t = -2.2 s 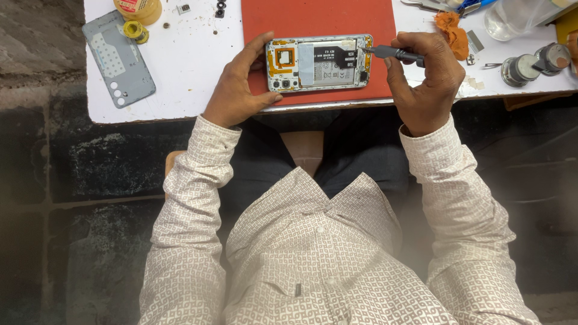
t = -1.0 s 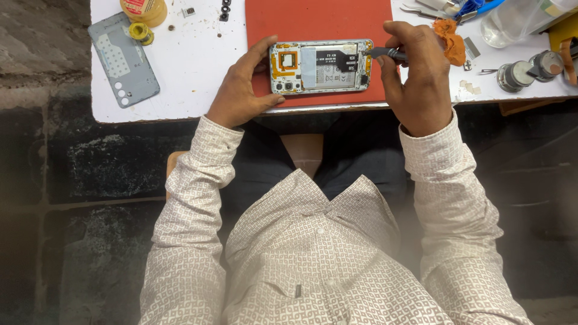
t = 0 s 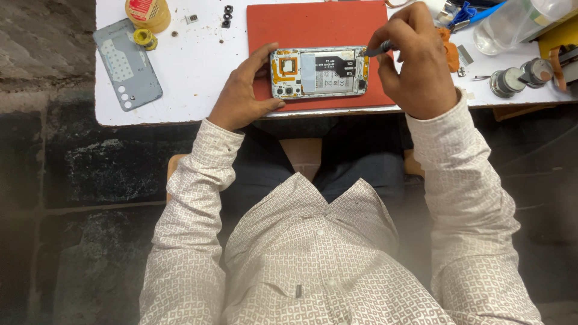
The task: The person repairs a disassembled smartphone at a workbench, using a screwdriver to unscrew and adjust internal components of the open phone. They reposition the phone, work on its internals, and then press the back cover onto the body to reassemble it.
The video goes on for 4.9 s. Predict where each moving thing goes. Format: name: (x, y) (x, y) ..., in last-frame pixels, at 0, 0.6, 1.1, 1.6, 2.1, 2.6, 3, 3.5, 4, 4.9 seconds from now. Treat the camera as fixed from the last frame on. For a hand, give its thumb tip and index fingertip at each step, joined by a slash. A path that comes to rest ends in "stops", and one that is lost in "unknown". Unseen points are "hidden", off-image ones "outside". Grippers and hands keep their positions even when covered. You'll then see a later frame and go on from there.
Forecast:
opened smartphone: (319, 72) (320, 72) (320, 71) (321, 71) (320, 69) (319, 69) (325, 55) (323, 50) (320, 48) (341, 35)
grey precision screwdriver: (385, 47) (390, 49) (388, 45) (395, 54) (415, 46) (414, 46) hidden hidden hidden hidden
left hand: (286, 107)/(275, 44) (286, 107)/(276, 43) (287, 107)/(278, 44) (288, 107)/(278, 43) (287, 105)/(277, 43) (289, 97)/(273, 47) (288, 65)/(277, 56) (282, 25)/(264, 65) (290, 41)/(269, 34) (304, 42)/outside
right hand: (375, 51)/(378, 40) (372, 40)/(387, 22) (369, 50)/(388, 29) (384, 58)/(391, 48) (410, 53)/(418, 45) (416, 50)/(420, 48) (381, 63)/(386, 38) (363, 40)/(366, 14) (360, 46)/(365, 24) (393, 34)/(390, 4)

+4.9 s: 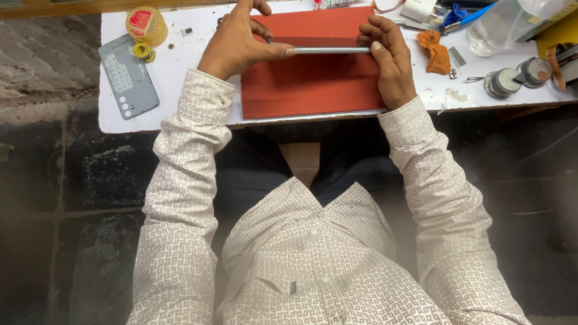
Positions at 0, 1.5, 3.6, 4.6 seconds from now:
opened smartphone: (325, 49) (313, 34) (278, 27) (282, 29)
left hand: (291, 56)/(267, 9) (274, 8)/(274, 15) (238, 14)/(232, 3) (249, 26)/(236, 8)
right hand: (375, 46)/(371, 19) (386, 26)/(393, 9) unknown

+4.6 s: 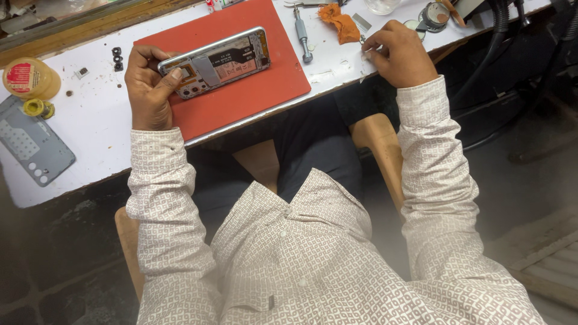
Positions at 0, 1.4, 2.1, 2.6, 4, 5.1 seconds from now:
opened smartphone: (215, 63) (217, 61) (245, 55) (260, 35) (225, 35) (226, 26)
left hand: (182, 71)/(162, 58) (185, 69)/(165, 56) (213, 68)/(201, 55) (231, 49)/(221, 37) (179, 18)/(192, 14) (180, 11)/(192, 6)
right hand: (370, 55)/(367, 47) (367, 52)/(372, 48) (365, 32)/(365, 23) (268, 30)/(270, 20) (233, 44)/(234, 37) (250, 36)/(253, 28)

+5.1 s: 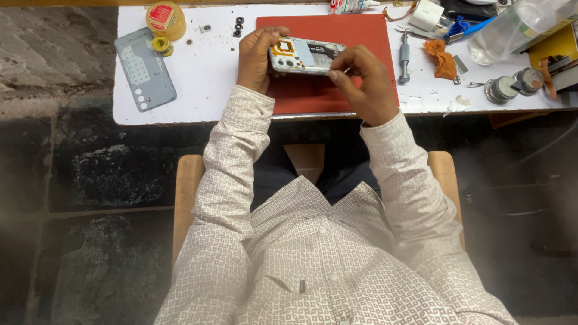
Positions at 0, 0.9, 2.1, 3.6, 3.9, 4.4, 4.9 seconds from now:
opened smartphone: (311, 57) (307, 56) (305, 58) (309, 57) (300, 57) (282, 58) (282, 58)
left hand: (276, 33)/(288, 31) (276, 31)/(288, 32) (274, 34)/(285, 33) (274, 32)/(284, 31) (261, 33)/(271, 29) (242, 35)/(252, 31) (242, 35)/(251, 30)
right hand: (331, 75)/(337, 70) (314, 74)/(317, 64) (308, 78)/(306, 57) (355, 68)/(361, 59) (460, 68)/(463, 63) (463, 97)/(464, 90) (439, 95)/(441, 91)

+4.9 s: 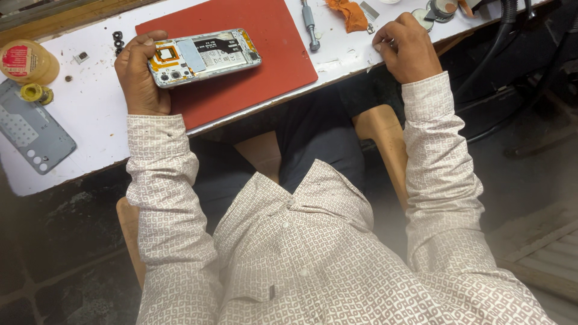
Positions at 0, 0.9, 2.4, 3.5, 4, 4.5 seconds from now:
opened smartphone: (204, 57) (207, 57) (233, 25) stops
left hand: (151, 46)/(159, 37) (154, 45)/(162, 36) (183, 8)/(198, 18) (187, 9)/(203, 17) stops
right hand: (378, 45)/(379, 40) (381, 47)/(385, 43) (228, 39)/(230, 38) (227, 38)/(231, 37) (222, 40)/(229, 40) (244, 37)/(229, 36)

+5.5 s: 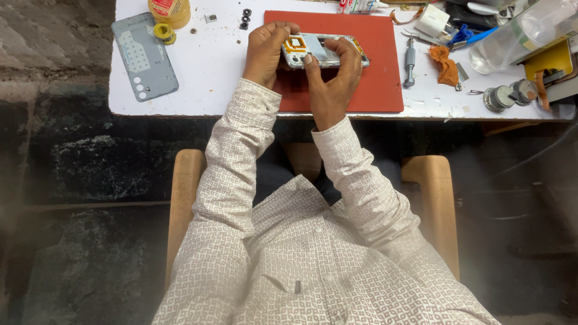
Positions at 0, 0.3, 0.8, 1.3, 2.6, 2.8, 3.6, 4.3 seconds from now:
opened smartphone: (323, 51) (324, 51) (321, 51) (320, 53) (317, 50) (317, 46) (326, 17) (339, 24)
left hand: (289, 23)/(299, 28) (290, 24)/(300, 27) (287, 23)/(296, 28) (287, 22)/(289, 18) (287, 19)/(293, 12) (289, 21)/(282, 0) (326, 34)/(326, 18) (327, 23)/(329, 0)
right hand: (311, 57)/(329, 44) (310, 55)/(329, 44) (308, 64)/(339, 46) (319, 76)/(351, 34) (332, 77)/(340, 53) (332, 69)/(330, 44) (311, 76)/(347, 5) (311, 73)/(349, 3)

